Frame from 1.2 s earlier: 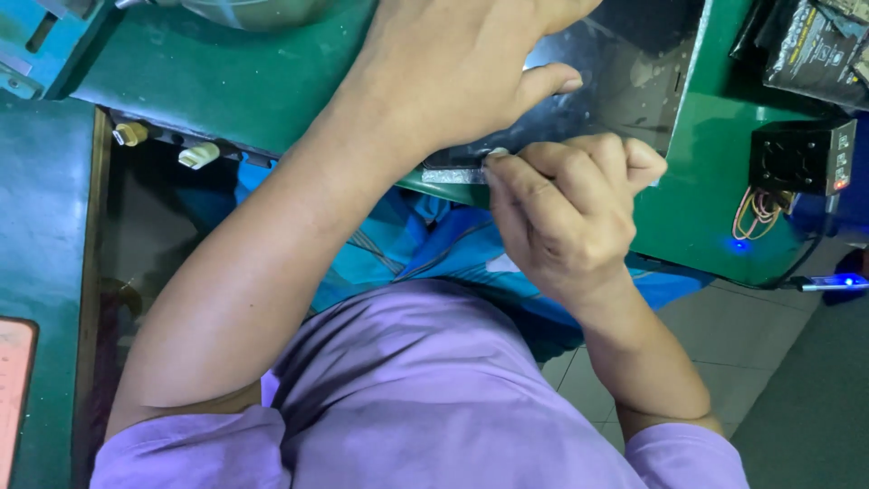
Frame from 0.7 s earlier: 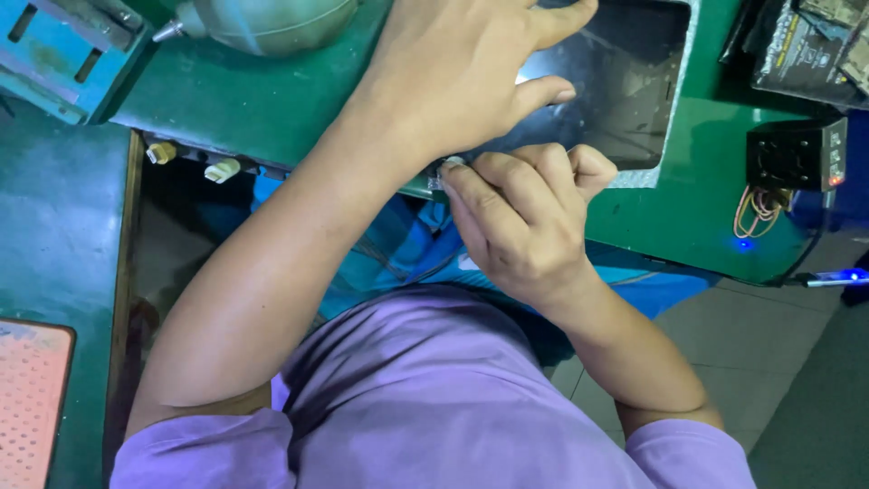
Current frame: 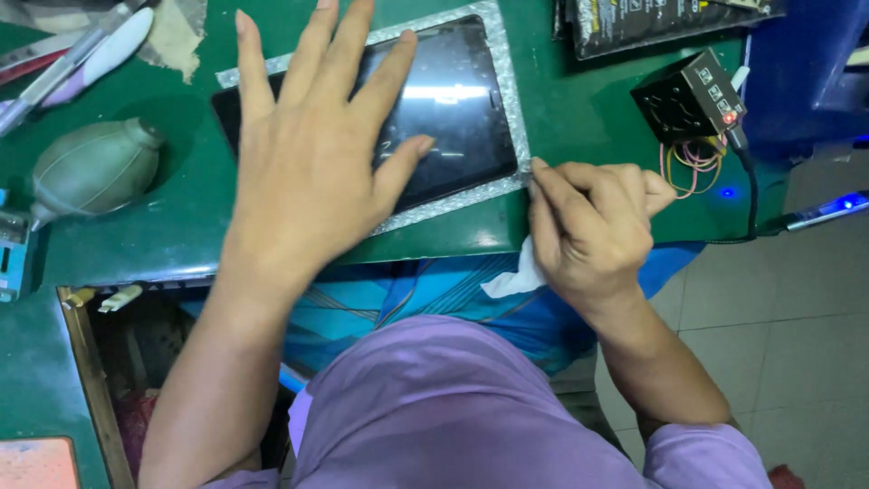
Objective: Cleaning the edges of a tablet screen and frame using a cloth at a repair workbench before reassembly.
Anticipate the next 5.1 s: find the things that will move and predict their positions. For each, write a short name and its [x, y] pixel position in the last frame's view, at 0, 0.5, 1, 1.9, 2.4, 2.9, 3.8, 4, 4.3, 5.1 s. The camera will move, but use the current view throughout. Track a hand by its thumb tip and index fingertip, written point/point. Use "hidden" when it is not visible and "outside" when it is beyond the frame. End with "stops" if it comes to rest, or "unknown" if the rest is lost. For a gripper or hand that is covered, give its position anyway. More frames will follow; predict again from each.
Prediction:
small white cleaning cloth: [521, 272] [525, 256] [512, 155] [499, 135] [493, 150] [489, 135] [491, 116] [495, 128] [493, 150] [510, 159]
left hand: [430, 141]/[410, 37] [495, 156]/[440, 29] [493, 163]/[440, 32] [482, 157]/[436, 35] [474, 155]/[433, 34] [475, 154]/[432, 28] [485, 174]/[435, 35] [484, 184]/[433, 36] [486, 201]/[427, 36] [496, 203]/[445, 37]
right hand: [535, 172]/[533, 170] [532, 157]/[513, 132] [546, 184]/[513, 150] [522, 170]/[498, 130] [507, 188]/[496, 147] [512, 159]/[490, 130] [516, 154]/[493, 112] [499, 158]/[480, 120] [506, 180]/[479, 139] [524, 199]/[509, 157]

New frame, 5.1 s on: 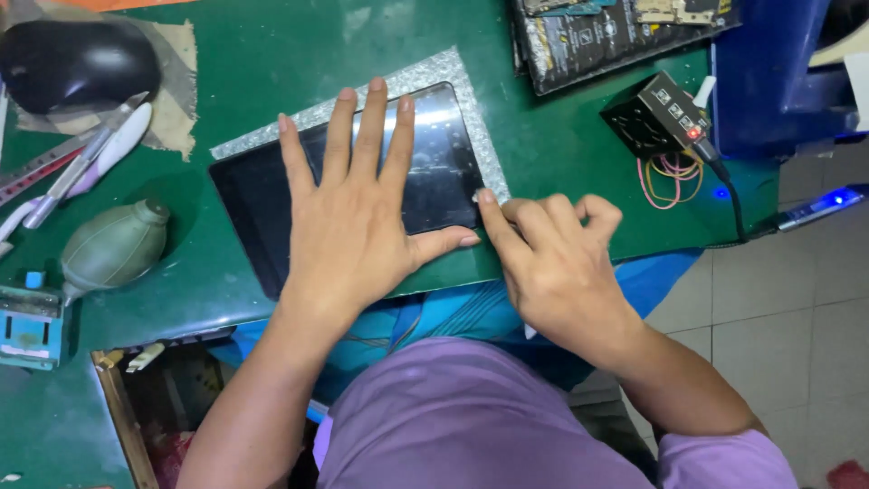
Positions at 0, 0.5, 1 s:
small white cleaning cloth: [483, 198] [483, 179] [494, 195]
right hand: [502, 234]/[481, 197] [504, 214]/[488, 180] [517, 229]/[495, 197]

